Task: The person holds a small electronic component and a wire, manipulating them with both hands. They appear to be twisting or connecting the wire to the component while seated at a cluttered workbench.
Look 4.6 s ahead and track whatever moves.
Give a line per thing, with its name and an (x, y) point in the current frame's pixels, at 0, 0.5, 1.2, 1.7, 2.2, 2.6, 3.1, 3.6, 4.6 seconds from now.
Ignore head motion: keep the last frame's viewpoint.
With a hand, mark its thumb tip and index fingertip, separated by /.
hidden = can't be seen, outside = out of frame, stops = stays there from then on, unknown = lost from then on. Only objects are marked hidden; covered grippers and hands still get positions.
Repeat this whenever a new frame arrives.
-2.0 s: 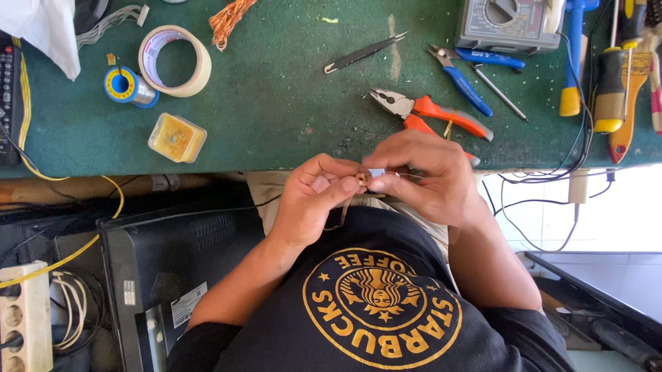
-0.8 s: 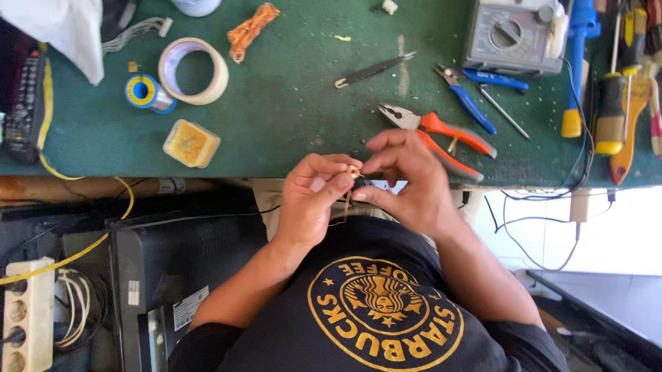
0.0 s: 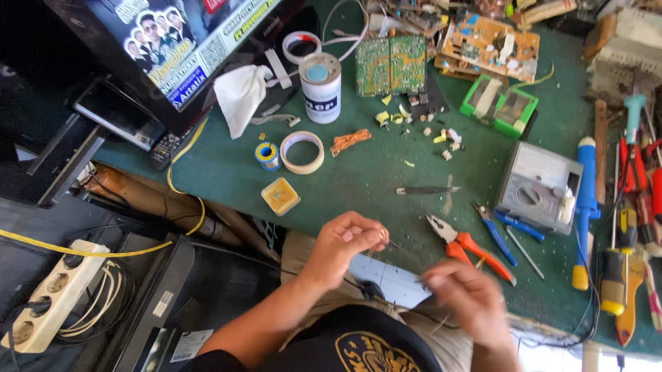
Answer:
small copper-wound toroid core: (383, 234) (400, 269) (408, 277) (412, 273) (408, 262) (405, 254) (386, 240) (402, 267) (402, 265)
thin copper wire: (401, 250) (425, 302) (391, 296) (396, 295) (401, 289) (401, 289) (400, 289) (399, 290) (391, 293)
left hand: (379, 237)/(379, 231) (395, 270)/(397, 261) (404, 278)/(403, 269) (410, 277)/(409, 267) (406, 267)/(398, 258) (404, 263)/(393, 256) (383, 249)/(380, 241) (400, 271)/(398, 260) (401, 271)/(398, 260)
right hand: (433, 279)/(425, 281) (431, 278)/(437, 262) (419, 276)/(424, 265) (425, 271)/(428, 266) (407, 271)/(414, 272) (422, 280)/(434, 285) (479, 272)/(480, 277) (428, 270)/(428, 262) (416, 269)/(424, 253)

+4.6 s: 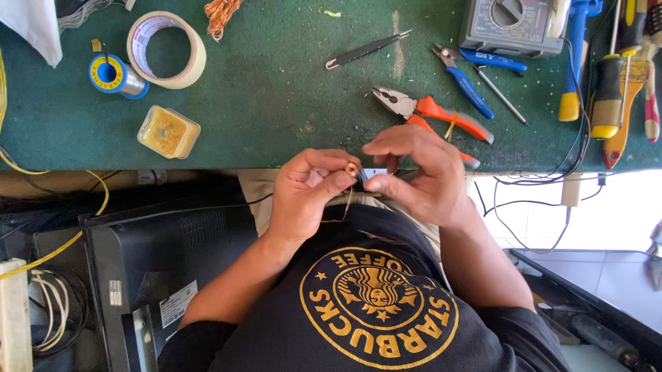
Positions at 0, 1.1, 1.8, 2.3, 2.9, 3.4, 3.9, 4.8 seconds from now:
small copper-wound toroid core: (352, 169) (336, 158) (334, 162) (356, 164) (362, 175) (357, 172) (361, 173) (359, 179)
thin copper wire: (346, 207) (346, 190) (390, 159) (377, 173) (348, 173) (368, 177) (351, 172) hidden
left hand: (352, 178)/(346, 165) (338, 166)/(329, 149) (333, 173)/(327, 160) (357, 179)/(347, 167) (366, 188)/(356, 161) (362, 183)/(352, 165) (366, 186)/(352, 156) (357, 173)/(363, 150)
right hand: (362, 182)/(369, 155) (396, 192)/(393, 187) (448, 154)/(445, 157) (369, 195)/(386, 179) (373, 172)/(372, 169) (372, 185)/(380, 162) (372, 175)/(374, 172) (381, 176)/(363, 175)

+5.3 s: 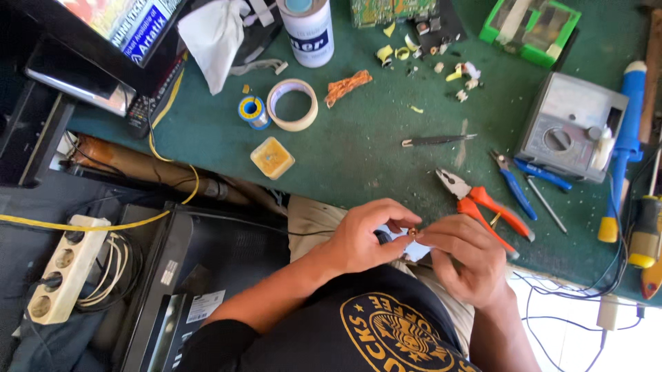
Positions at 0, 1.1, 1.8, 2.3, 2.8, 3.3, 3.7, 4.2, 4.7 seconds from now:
small copper-wound toroid core: (412, 232) (393, 204) (406, 211) (412, 221) (417, 227) (420, 225) (419, 224) (396, 201) (392, 197)
thin copper wire: hidden (411, 247) (412, 251) (409, 216) (412, 229) (416, 244) (419, 256) (418, 224) (404, 236)
left hand: (414, 239)/(418, 218) (389, 211)/(394, 190) (403, 220)/(402, 195) (407, 229)/(405, 204) (412, 236)/(409, 210) (421, 232)/(414, 210) (418, 223)/(423, 208) (393, 205)/(398, 186) (387, 203)/(395, 189)
right hand: (430, 247)/(418, 243) (455, 256)/(440, 261) (430, 257)/(429, 254) (415, 242)/(420, 228) (425, 230)/(425, 225) (432, 242)/(433, 223) (432, 234)/(433, 230) (510, 284)/(503, 278) (491, 289)/(482, 280)

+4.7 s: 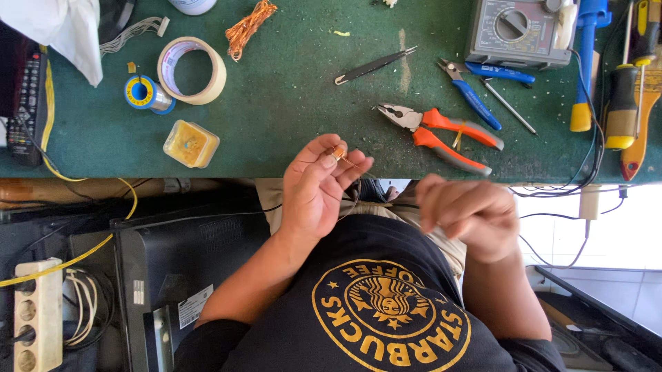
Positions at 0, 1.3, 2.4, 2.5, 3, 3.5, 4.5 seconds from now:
small copper-wound toroid core: (338, 152) (385, 195) (385, 196) (386, 196) (385, 191) (380, 193) (378, 188)
thin copper wire: (357, 196) hidden hidden hidden (386, 243) (367, 226) (330, 169)
left hand: (334, 161)/(339, 141) (382, 199)/(380, 178) (387, 197)/(384, 176) (388, 197)/(383, 176) (387, 204)/(363, 150) (384, 208)/(362, 157) (376, 188)/(372, 160)
right hand: (456, 235)/(445, 225) (395, 194)/(396, 193) (394, 191)/(394, 195) (395, 191)/(395, 195) (395, 191)/(399, 190) (385, 195)/(389, 193) (387, 183)/(390, 191)

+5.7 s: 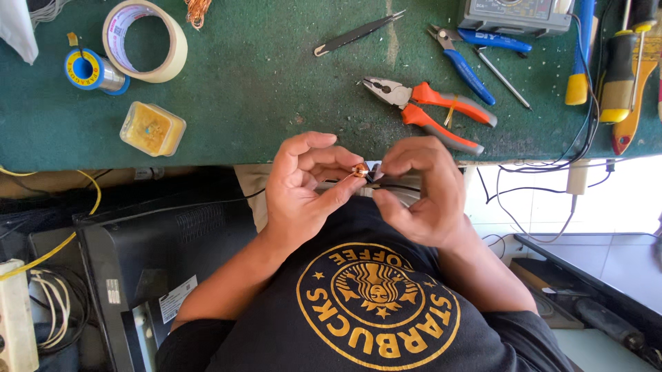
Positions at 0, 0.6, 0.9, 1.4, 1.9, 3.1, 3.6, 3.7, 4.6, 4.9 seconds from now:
small copper-wound toroid core: (360, 170) (355, 166) (359, 167) (365, 169) (364, 166) (353, 164) (345, 155) (349, 157) (364, 175) (366, 178)
thin copper wire: (346, 178) (369, 171) (372, 172) (350, 173) (343, 179) (360, 197) (328, 160) (332, 162) (348, 177) (350, 181)
left hand: (362, 184)/(332, 136) (354, 176)/(328, 136) (357, 179)/(333, 140) (365, 182)/(341, 143) (366, 174)/(347, 142) (351, 173)/(345, 149) (342, 167)/(334, 142) (345, 168)/(338, 143) (363, 186)/(346, 148) (368, 191)/(354, 154)
right hand: (372, 194)/(393, 169) (384, 165)/(385, 161) (389, 161)/(389, 162) (379, 170)/(379, 171) (382, 168)/(382, 163) (396, 184)/(399, 159) (394, 186)/(410, 178) (369, 192)/(374, 189) (375, 177)/(378, 175) (375, 182)/(378, 178)

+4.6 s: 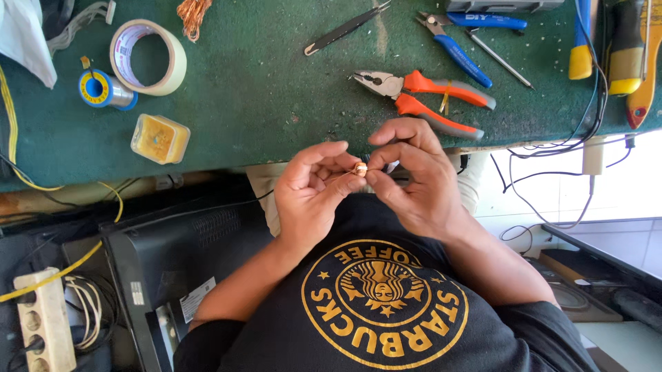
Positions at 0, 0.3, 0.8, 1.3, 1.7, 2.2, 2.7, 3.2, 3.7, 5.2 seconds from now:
small copper-wound toroid core: (360, 169) (362, 173) (356, 169) (366, 178) (364, 180) (365, 184) (366, 187) (361, 174) (363, 175) (383, 155)
thin copper wire: (344, 173) (346, 176) (358, 205) (370, 145) (378, 150) (365, 142) (347, 190) (339, 186) (373, 197) (337, 153)
left hand: (361, 180)/(342, 143) (366, 186)/(349, 149) (357, 179)/(352, 158) (369, 188)/(361, 165) (370, 192)/(361, 166) (371, 196)/(362, 169) (369, 202)/(362, 172) (368, 187)/(341, 135) (367, 190)/(347, 143) (293, 148)/(297, 153)
right hand: (369, 170)/(373, 169) (370, 176)/(373, 171) (368, 178)/(374, 166) (373, 173)/(376, 173) (374, 172)/(377, 179) (371, 174)/(375, 183) (373, 185)/(377, 181) (366, 174)/(372, 170) (369, 173)/(376, 176) (391, 153)/(375, 154)

